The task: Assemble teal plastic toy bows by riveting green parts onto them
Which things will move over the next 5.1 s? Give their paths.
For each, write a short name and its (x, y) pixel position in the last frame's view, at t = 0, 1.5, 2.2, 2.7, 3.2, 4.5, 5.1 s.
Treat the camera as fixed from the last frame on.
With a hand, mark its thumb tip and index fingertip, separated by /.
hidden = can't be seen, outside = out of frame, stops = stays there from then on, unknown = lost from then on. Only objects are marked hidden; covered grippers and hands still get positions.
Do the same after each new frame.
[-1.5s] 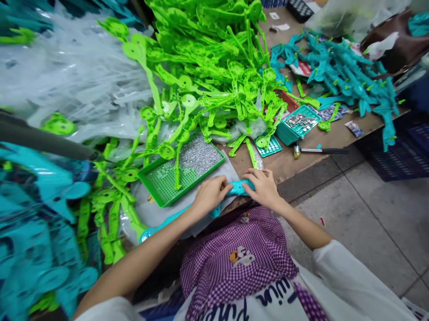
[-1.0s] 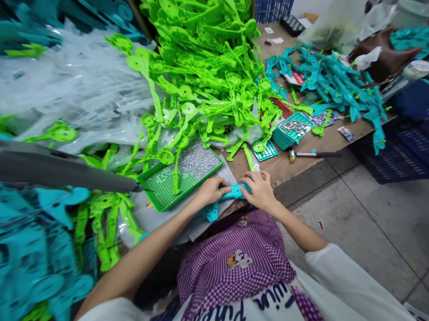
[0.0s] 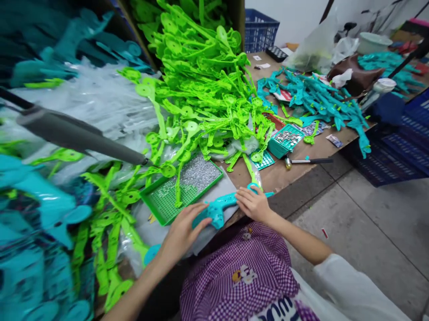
grey electric screwdriver: (80, 136) hidden (161, 170) (161, 172) (172, 172) (172, 190) (171, 171)
left hand: (208, 218)/(209, 208) (149, 280)/(148, 272) (144, 273)/(155, 277) (145, 272)/(153, 277) (148, 268)/(154, 273) unknown

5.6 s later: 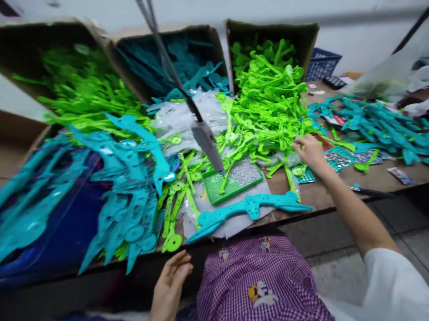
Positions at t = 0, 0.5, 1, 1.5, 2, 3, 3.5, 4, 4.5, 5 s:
teal toy bow with green arms: (252, 205) (252, 205) (257, 201) (253, 206) (252, 204) (253, 204) (251, 207) (248, 207) (247, 209) (241, 209)
grey electric screwdriver: (208, 145) (208, 145) (208, 145) (208, 145) (208, 145) (208, 145) (218, 147) (212, 147) (215, 148) (145, 129)
left hand: (187, 261)/(181, 251) (180, 254)/(171, 255) (184, 239)/(191, 239) (192, 234)/(193, 239) (193, 235)/(191, 240) (195, 233)/(193, 239) stops
right hand: (289, 146)/(288, 148) (301, 144)/(298, 152) (205, 188)/(203, 187) (215, 229)/(205, 220) (313, 149)/(311, 147) (284, 162)/(282, 159) (193, 163)/(199, 155) (191, 155)/(195, 161) (192, 155)/(195, 160) (111, 154)/(139, 164)

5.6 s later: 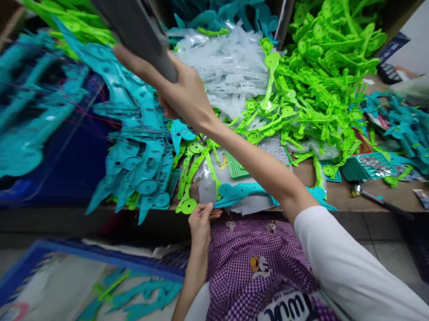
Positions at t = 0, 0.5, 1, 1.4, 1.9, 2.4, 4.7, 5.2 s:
teal toy bow with green arms: (264, 192) (273, 188) (273, 189) (274, 189) (280, 188) (275, 189) stops
grey electric screwdriver: (137, 31) (233, 147) (229, 152) (220, 160) (255, 158) (244, 87) stops
red rectangular basket: (362, 143) (362, 143) (362, 143) (362, 143) (362, 143) (367, 141) (360, 136) (383, 138)
left hand: (214, 203)/(210, 209) (214, 203)/(210, 209) (213, 203)/(210, 209) (213, 203)/(210, 209) (214, 204)/(209, 206) (213, 202)/(206, 201) (212, 202)/(205, 207) (213, 203)/(205, 207)
right hand: (127, 56)/(140, 71) (207, 168)/(208, 173) (206, 174)/(210, 179) (198, 182)/(214, 183) (239, 180)/(242, 170) (370, 121)/(363, 129) (374, 146)/(379, 146) (413, 135)/(412, 137)

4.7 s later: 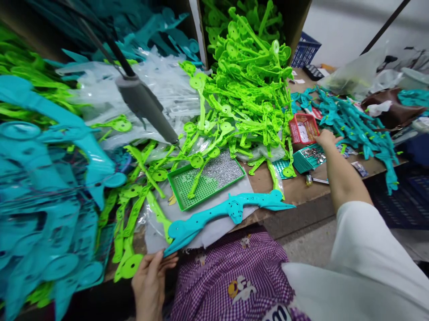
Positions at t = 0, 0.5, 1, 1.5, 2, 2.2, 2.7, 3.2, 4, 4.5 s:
grey electric screwdriver: (146, 107) (146, 107) (146, 107) (146, 107) (146, 107) (146, 107) (133, 138) (153, 155) (191, 143) (191, 143)
red rectangular basket: (304, 129) (319, 128) (309, 131) stops
left hand: (165, 250)/(160, 257) (166, 250)/(158, 258) (167, 250)/(159, 258) (167, 249)/(158, 258) (167, 249)/(160, 258) (167, 250)/(163, 255) (165, 252)/(165, 260) (164, 254)/(165, 262) (166, 238)/(159, 233) (272, 217)/(266, 210)
right hand: (314, 137)/(318, 136) (336, 122)/(336, 124) (325, 126)/(329, 125) (321, 135)/(324, 136) (313, 132)/(310, 123) (256, 178)/(250, 174) (146, 147)/(153, 130) (173, 156)/(180, 159) (271, 167)/(272, 166) (278, 176)/(279, 174)

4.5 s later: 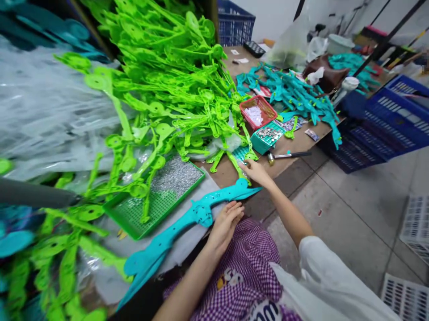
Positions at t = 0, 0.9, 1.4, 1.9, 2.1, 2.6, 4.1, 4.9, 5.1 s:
teal toy bow with green arms: (202, 212) (201, 215) (199, 216) (196, 220) (195, 220) (194, 221) (194, 212) stops
round red basket: hidden hidden hidden hidden hidden hidden (276, 95) (224, 159) (220, 164)
left hand: (241, 208)/(235, 204) (246, 190)/(239, 191) (244, 191)/(237, 191) (245, 201)/(238, 201) (246, 199)/(237, 199) (244, 197)/(236, 199) (206, 228)/(209, 225) (213, 159)/(214, 156) (205, 151)/(209, 149)
right hand: (240, 166)/(241, 163) (234, 162)/(240, 164) (234, 160)/(239, 164) (248, 161)/(248, 167) (248, 161)/(249, 164) (251, 164)/(251, 167) (267, 93)/(270, 104) (242, 169)/(233, 170) (237, 178)/(228, 180)

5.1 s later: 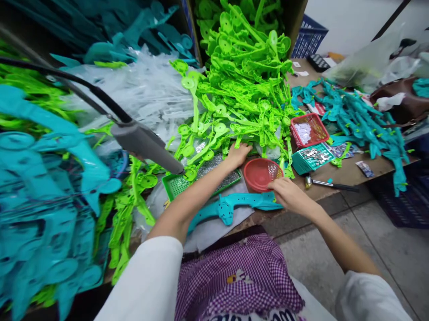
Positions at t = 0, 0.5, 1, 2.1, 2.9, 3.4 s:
grey electric screwdriver: (145, 146) (145, 146) (145, 146) (115, 154) (124, 145) (124, 145)
round red basket: (261, 174) (252, 162) stops
left hand: (248, 155)/(251, 154) (245, 152)/(250, 152) (218, 209)/(220, 197) (208, 219)/(210, 208) (267, 199)/(263, 195) (272, 197)/(264, 197)
right hand: (274, 192)/(264, 191) (257, 177)/(248, 176) (252, 173)/(248, 165) (118, 178)/(124, 160) (280, 179)/(282, 184) (272, 192)/(277, 191)

